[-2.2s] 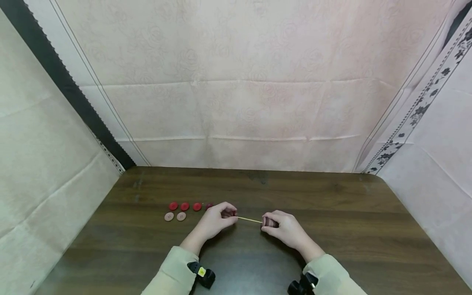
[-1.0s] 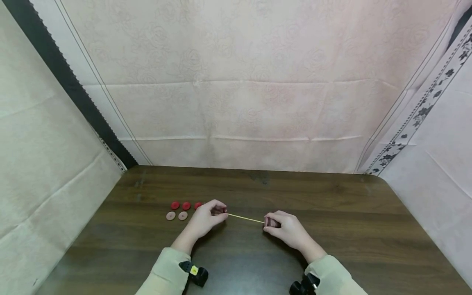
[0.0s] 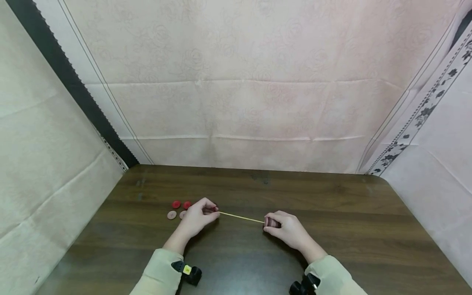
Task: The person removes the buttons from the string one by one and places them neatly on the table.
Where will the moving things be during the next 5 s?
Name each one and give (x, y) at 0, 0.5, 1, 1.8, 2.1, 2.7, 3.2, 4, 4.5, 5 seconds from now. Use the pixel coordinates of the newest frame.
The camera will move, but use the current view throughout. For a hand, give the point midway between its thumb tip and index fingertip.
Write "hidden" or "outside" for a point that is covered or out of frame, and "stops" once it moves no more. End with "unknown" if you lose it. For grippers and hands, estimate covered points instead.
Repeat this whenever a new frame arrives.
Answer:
dark red button: (217, 210) (212, 210) (205, 211) (200, 216) (199, 215) (198, 216) (197, 215) (197, 215) hidden hidden
left hand: (216, 211) (211, 212) (205, 213) (202, 218) (200, 217) (199, 217) (198, 217) (198, 216) (199, 213) (208, 211)

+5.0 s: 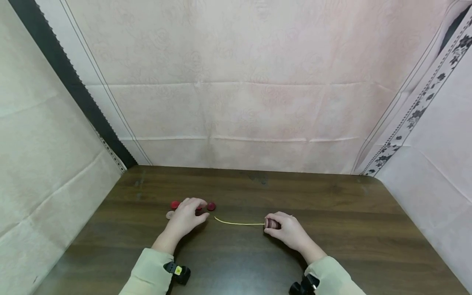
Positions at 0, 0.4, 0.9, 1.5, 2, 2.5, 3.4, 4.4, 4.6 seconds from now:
pale pink button: hidden hidden hidden hidden hidden hidden (262, 220) (252, 219) (251, 218)
left hand: (206, 211) (214, 212) (226, 212) (238, 213) (244, 216) (255, 219) (261, 220) (252, 219) (251, 219)

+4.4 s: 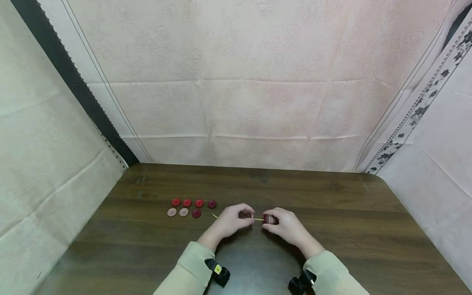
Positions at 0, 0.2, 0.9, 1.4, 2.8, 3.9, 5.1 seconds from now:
pale pink button: (253, 216) (251, 216) (244, 215) (241, 216) (228, 214) (214, 211) (210, 213)
left hand: (253, 217) (251, 216) (245, 217) (241, 218) (228, 215) (214, 213) (210, 216)

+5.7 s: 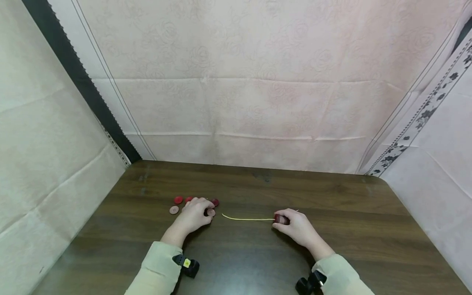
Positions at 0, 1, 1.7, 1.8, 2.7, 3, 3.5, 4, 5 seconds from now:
left hand: (211, 214) (211, 212) (204, 209) (202, 209) (211, 209) (222, 210) (243, 215) (260, 220) (269, 219)

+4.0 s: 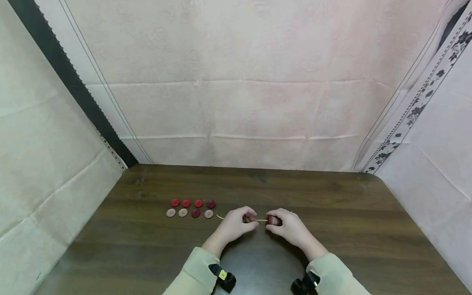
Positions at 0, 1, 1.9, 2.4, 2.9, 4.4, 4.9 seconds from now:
dark red button: (268, 220) (266, 218) (260, 218) (253, 217) (247, 215) (225, 210) (219, 209)
left hand: (256, 220) (265, 219) (258, 219) (253, 218) (247, 216) (225, 211) (219, 211)

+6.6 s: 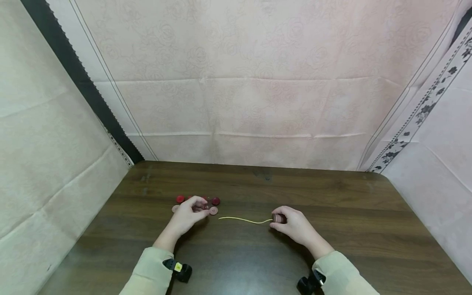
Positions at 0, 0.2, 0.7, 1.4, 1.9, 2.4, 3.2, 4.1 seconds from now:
dark red button: (206, 207) (202, 208) (190, 212) (174, 216) stops
left hand: (206, 208) (202, 210) (190, 213) (174, 216) stops

